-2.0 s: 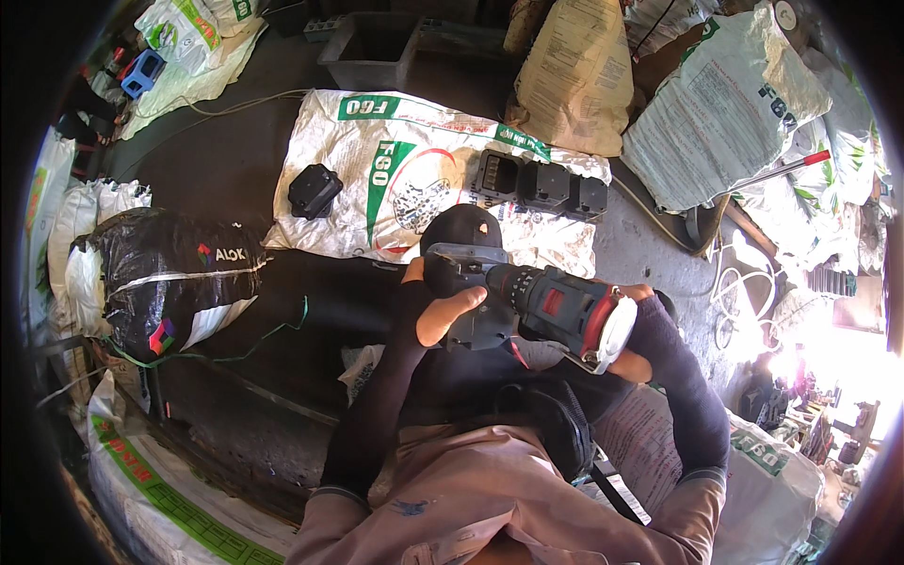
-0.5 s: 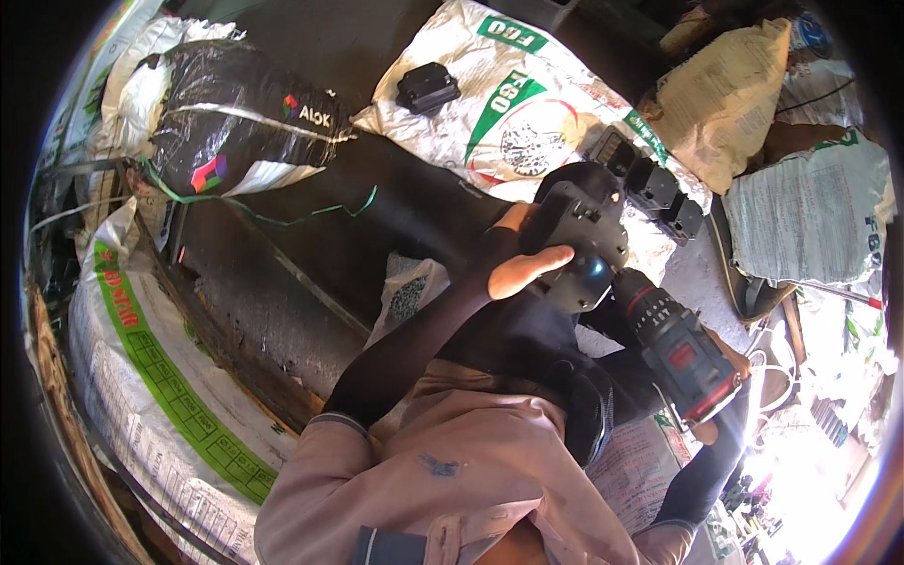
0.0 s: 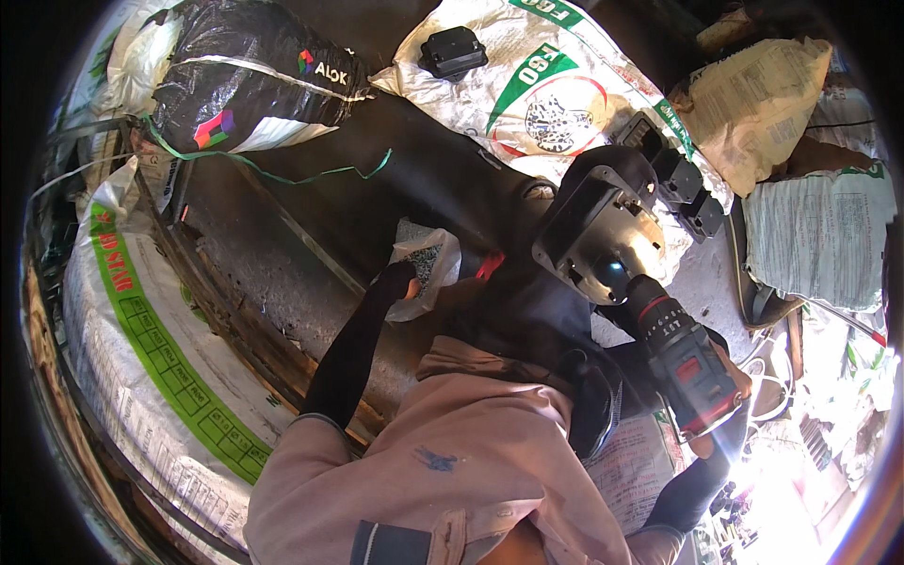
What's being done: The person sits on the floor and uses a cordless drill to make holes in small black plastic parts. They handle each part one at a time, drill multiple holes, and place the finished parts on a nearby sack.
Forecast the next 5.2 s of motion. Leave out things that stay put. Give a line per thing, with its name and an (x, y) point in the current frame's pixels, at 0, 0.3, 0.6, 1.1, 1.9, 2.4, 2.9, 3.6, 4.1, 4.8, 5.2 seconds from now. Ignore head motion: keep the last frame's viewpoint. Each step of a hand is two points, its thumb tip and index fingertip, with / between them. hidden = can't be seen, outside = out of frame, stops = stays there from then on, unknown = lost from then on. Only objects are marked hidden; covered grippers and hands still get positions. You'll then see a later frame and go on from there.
red and grey cordless drill: (684, 362) (685, 367) (670, 365) (662, 356) (680, 364) (702, 361) (689, 361) (690, 368) (686, 384) (673, 393) (646, 400)
left hand: (416, 279)/(415, 273) (423, 259)/(419, 257) (422, 257)/(419, 255) (420, 263)/(425, 266) (536, 131)/(544, 151) (622, 148)/(628, 174) (628, 199)/(618, 224) (613, 178)/(612, 220) (614, 223)/(580, 252) (540, 154)/(552, 207) (583, 249)/(566, 243)
right hand: (677, 399)/(693, 344) (673, 404)/(692, 345) (669, 410)/(688, 346) (655, 414)/(675, 346) (657, 392)/(689, 357) (687, 409)/(689, 354) (661, 397)/(689, 350) (663, 418)/(693, 344) (665, 417)/(690, 360) (656, 416)/(682, 358) (645, 436)/(666, 369)

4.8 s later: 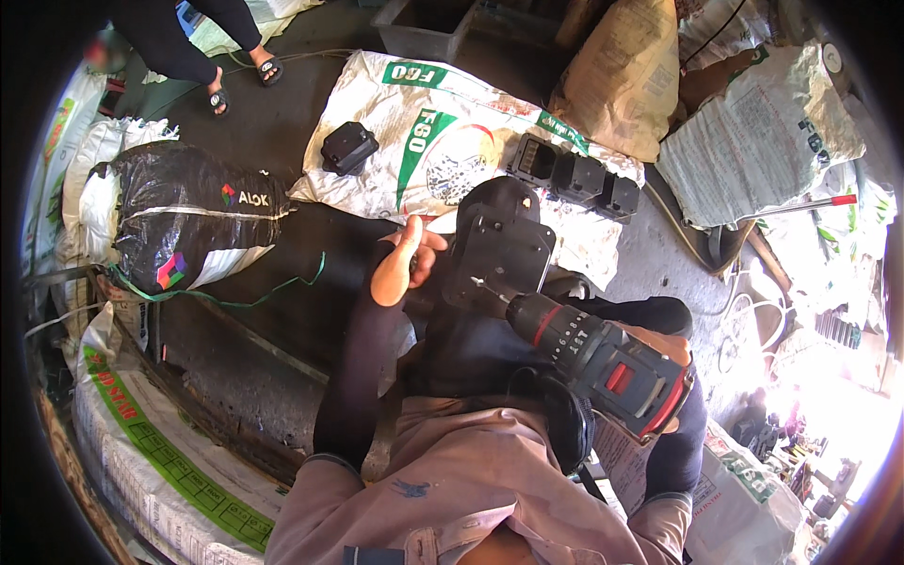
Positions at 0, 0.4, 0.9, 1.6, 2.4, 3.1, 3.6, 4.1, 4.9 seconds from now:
red and grey cordless drill: (605, 366) (581, 382) (563, 374) (543, 382) (595, 382) (587, 367) (597, 381) (577, 386) (563, 381)
black plastic housing: (500, 260) (509, 265) (512, 264) stops
handful of small screws: hidden hidden hidden hidden (423, 275) (475, 286) hidden hidden hidden
left hand: (414, 218)/(448, 256) (486, 280)/(479, 280) (494, 281)/(491, 273) (497, 282)/(486, 276) (418, 251)/(437, 250) (463, 248)/(483, 246) (454, 241)/(463, 244) (501, 285)/(468, 281) (496, 281)/(473, 280)
right hand: (598, 392)/(599, 333) (596, 414)/(590, 348) (577, 415)/(569, 334) (554, 409)/(555, 338) (600, 414)/(601, 351) (580, 405)/(588, 335) (590, 415)/(599, 345) (589, 425)/(587, 351) (577, 416)/(574, 342)

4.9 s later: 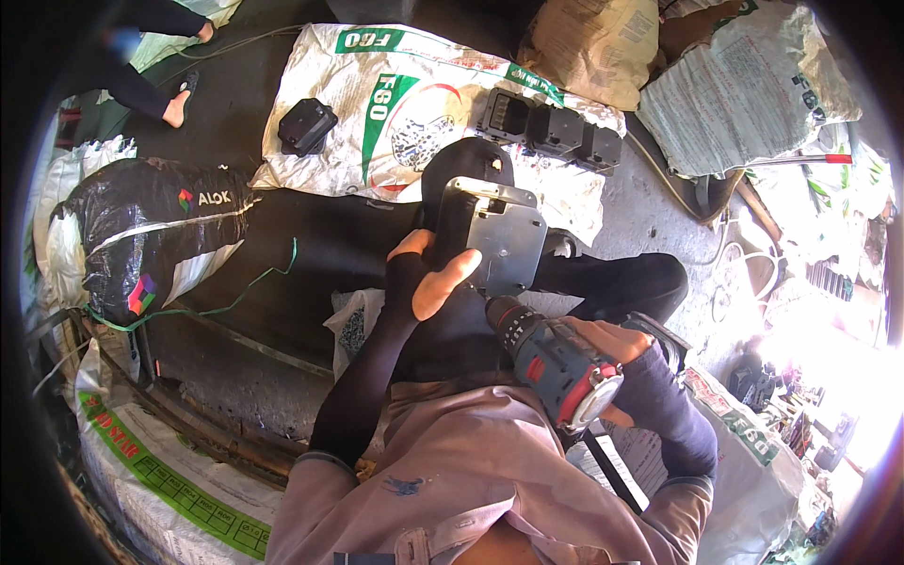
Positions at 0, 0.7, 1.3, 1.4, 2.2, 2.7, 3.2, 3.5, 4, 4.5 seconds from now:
red and grey cordless drill: (555, 364) (541, 374) (596, 383) (606, 357) (573, 343) (577, 355) (584, 321) (609, 321) (654, 316) (671, 302)
black plastic housing: (494, 237) (495, 245) (478, 270) (479, 272) (486, 278) (479, 291) (494, 280) hidden hidden hidden
left hand: (473, 256)/(449, 256) (471, 262)/(447, 265) (451, 294)/(429, 286) (445, 287)/(428, 280) (434, 239)/(447, 226) (455, 254)/(452, 257) (452, 249)/(441, 246) (481, 276)/(466, 281) (554, 274)/(551, 262) (545, 221)/(540, 215)
right hand: (573, 400)/(565, 320) (568, 404)/(559, 331) (610, 408)/(596, 344) (610, 391)/(606, 329) (577, 383)/(572, 317) (580, 388)/(573, 321) (583, 359)/(587, 324) (595, 356)/(605, 320) (639, 335)/(652, 316) (636, 321)/(645, 305)

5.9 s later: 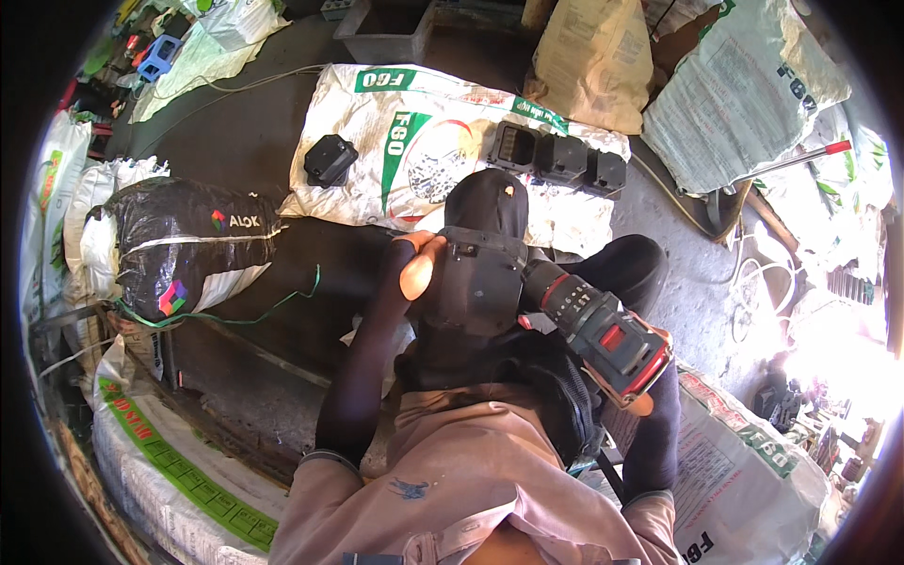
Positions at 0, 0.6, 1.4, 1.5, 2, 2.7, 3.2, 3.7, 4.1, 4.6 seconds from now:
red and grey cordless drill: (605, 333) (586, 342) (561, 348) (561, 348) (561, 352) (552, 354) (568, 349) (572, 319) (556, 309) (553, 310)
left hand: (438, 244)/(440, 248) (407, 256)/(424, 232) (433, 242)/(449, 231) (434, 241)/(449, 232) (436, 240)/(449, 239) (434, 235)/(451, 239) (411, 235)/(449, 241) (468, 276)/(454, 262) (478, 278)/(475, 256) (487, 282)/(480, 257)
right hand: (591, 359)/(601, 333) (578, 377)/(582, 326) (558, 384)/(559, 315) (559, 386)/(558, 316) (557, 396)/(559, 316) (552, 378)/(552, 317) (560, 378)/(563, 325) (575, 369)/(568, 290) (573, 362)/(562, 278) (569, 357)/(556, 274)

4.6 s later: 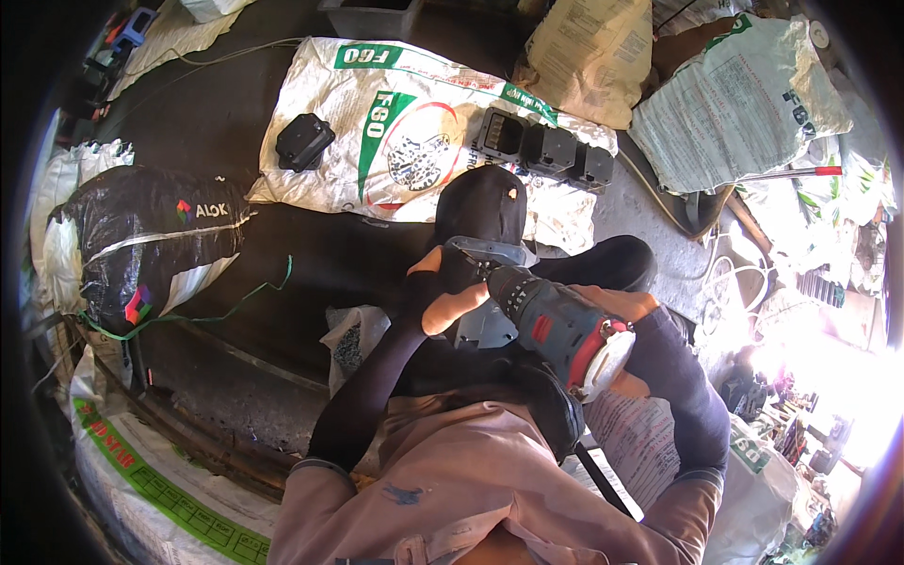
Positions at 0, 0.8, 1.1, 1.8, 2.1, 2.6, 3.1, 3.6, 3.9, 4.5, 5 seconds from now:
red and grey cordless drill: (565, 331) (588, 345) (664, 306) (657, 269) (651, 253) (667, 267) (682, 342) (656, 338) (643, 328) (628, 322) (612, 319)
black plastic housing: (483, 292) (464, 299) (338, 197) (352, 165) stops
black plastic housing: (501, 134) (501, 134) (501, 134) (501, 134) (502, 135) (502, 114) (496, 286) (480, 282) (508, 293) stops
left hand: (485, 289)/(476, 260) (466, 284)/(459, 254) (340, 183)/(323, 181) (397, 171)/(375, 158) (489, 174)/(494, 159) (469, 102)/(458, 106) (490, 224)/(472, 227) (487, 216)/(468, 213) (452, 159)/(454, 169) (470, 209)/(486, 198) (509, 223)/(529, 181)
right hand: (580, 378)/(568, 293) (605, 353)/(605, 299) (652, 316)/(666, 284) (634, 290)/(634, 272) (626, 268)/(624, 256) (647, 290)/(642, 270) (649, 367)/(652, 338) (620, 366)/(626, 338) (610, 361)/(614, 334) (593, 357)/(596, 332) (589, 361)/(600, 329)

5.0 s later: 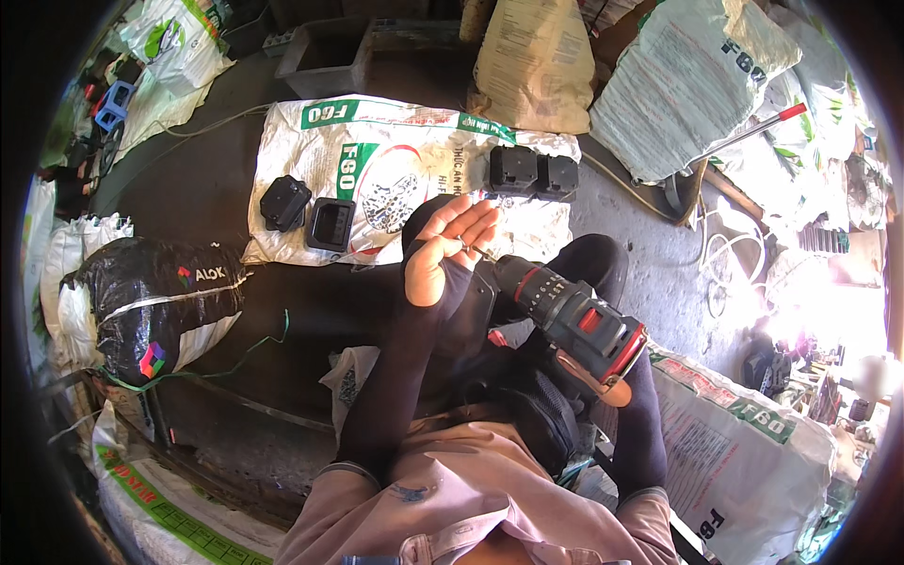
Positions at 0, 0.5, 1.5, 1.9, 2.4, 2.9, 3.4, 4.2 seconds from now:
red and grey cordless drill: (575, 316) (592, 316) (560, 309) (569, 310) (565, 306) (557, 306) (585, 363) (561, 371)
black plastic housing: (468, 311) (468, 311) (468, 311) (468, 311) (468, 311) (468, 311) (468, 311) (450, 300)
left hand: (454, 245)/(466, 202) (468, 230)/(473, 217) (439, 216)/(468, 211) (447, 218)/(469, 216) (445, 218)/(466, 216) (439, 213)/(468, 213) (407, 212)/(464, 197) (427, 288)/(402, 276)
right hand: (559, 362)/(563, 329) (570, 359)/(580, 327) (545, 343)/(555, 311) (553, 345)/(562, 314) (544, 346)/(557, 314) (541, 345)/(552, 312) (572, 397)/(579, 343) (574, 398)/(568, 336)

